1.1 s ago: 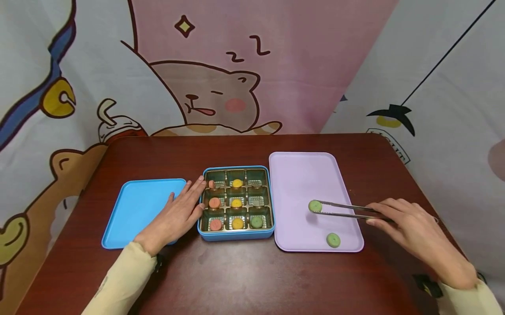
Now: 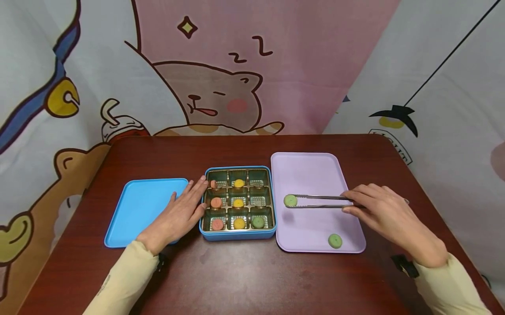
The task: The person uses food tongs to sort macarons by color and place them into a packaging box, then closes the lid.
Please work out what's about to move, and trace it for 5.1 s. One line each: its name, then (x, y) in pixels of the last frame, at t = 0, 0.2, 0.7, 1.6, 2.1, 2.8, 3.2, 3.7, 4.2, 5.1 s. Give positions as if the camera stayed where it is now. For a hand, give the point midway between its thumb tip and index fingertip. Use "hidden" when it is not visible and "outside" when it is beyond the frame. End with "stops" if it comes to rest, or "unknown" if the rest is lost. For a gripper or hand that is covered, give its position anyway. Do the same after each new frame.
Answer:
metal food tongs: (343, 202) (338, 200) (326, 196) (313, 190) (307, 189) (298, 185) (294, 185) (290, 185) (305, 183) (355, 210)
green macaron: (290, 201) (286, 200) (276, 198) (265, 195) (260, 196) (257, 197) (256, 199) (254, 200) (260, 200) (260, 200)
right hand: (348, 206) (344, 203) (333, 199) (318, 193) (313, 192) (306, 188) (303, 188) (299, 187) (314, 188) (360, 214)

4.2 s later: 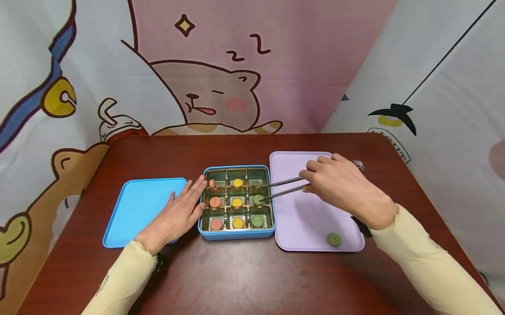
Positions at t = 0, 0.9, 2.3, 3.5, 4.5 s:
metal food tongs: (304, 182) (354, 208) (389, 240) (379, 227) (376, 223)
green macaron: (334, 239) (334, 239) (334, 239) (323, 224) (321, 219)
right hand: (312, 187) (359, 212) (397, 244) (384, 232) (383, 228)

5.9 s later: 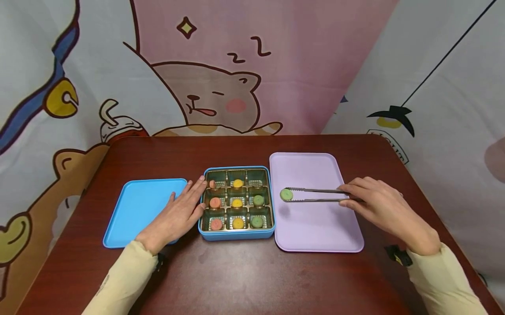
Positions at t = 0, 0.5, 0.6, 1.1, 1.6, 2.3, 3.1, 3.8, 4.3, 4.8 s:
metal food tongs: (339, 196) (324, 185) (321, 182) (310, 176) (301, 172) (295, 170) (297, 167) (274, 175) (250, 173) (249, 172)
green macaron: (286, 194) (273, 184) (270, 183) (262, 177) (256, 178) (255, 179) (257, 183) stops
right hand: (346, 200) (331, 188) (328, 186) (316, 178) (307, 175) (302, 173) (303, 171) (281, 176) (260, 176) (261, 173)

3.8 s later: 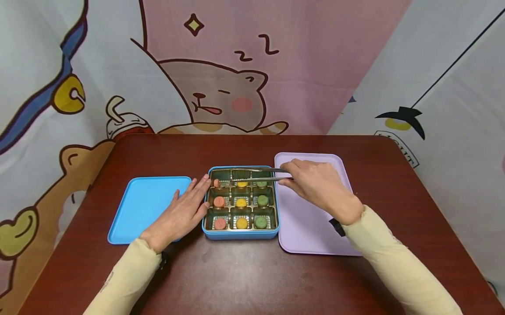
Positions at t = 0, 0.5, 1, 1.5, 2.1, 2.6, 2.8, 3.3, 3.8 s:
metal food tongs: (279, 175) (255, 173) (254, 171) (272, 167) (312, 178) (352, 190) (369, 195) (408, 210) (415, 221)
right hand: (287, 177) (265, 177) (267, 173) (279, 171) (317, 181) (360, 198) (377, 202) (416, 213) (421, 223)

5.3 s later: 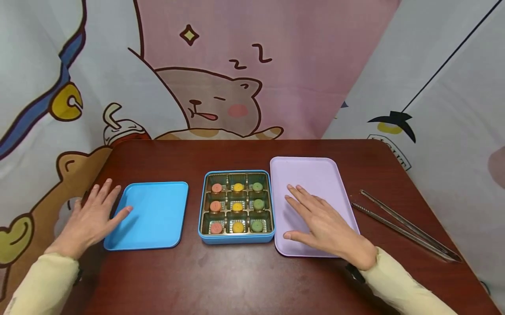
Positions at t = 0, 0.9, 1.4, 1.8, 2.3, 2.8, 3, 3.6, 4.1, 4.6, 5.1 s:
blue square lid: (148, 215) (148, 215) (146, 216) (142, 212) (143, 190) (172, 166) (193, 161) (228, 156) (236, 151) (237, 148) (239, 153)
left hand: (129, 198) (123, 209) (122, 197) (117, 187) (108, 171) (133, 149) (152, 144) (191, 141) (198, 144) (198, 149) (197, 158)
right hand: (291, 217) (273, 218) unknown

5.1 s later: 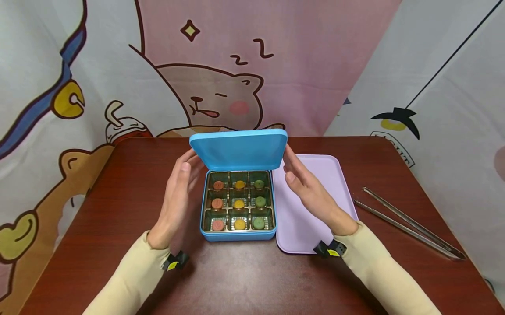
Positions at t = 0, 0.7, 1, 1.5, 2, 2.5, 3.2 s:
blue square lid: (240, 150) (240, 169) (242, 180) (240, 189) (239, 196) stops
left hand: (198, 155) (203, 175) (206, 181) (215, 197) (220, 208) (221, 209) (219, 199)
right hand: (289, 156) (289, 175) (285, 184) (280, 201) (277, 211) (276, 213) (274, 202)

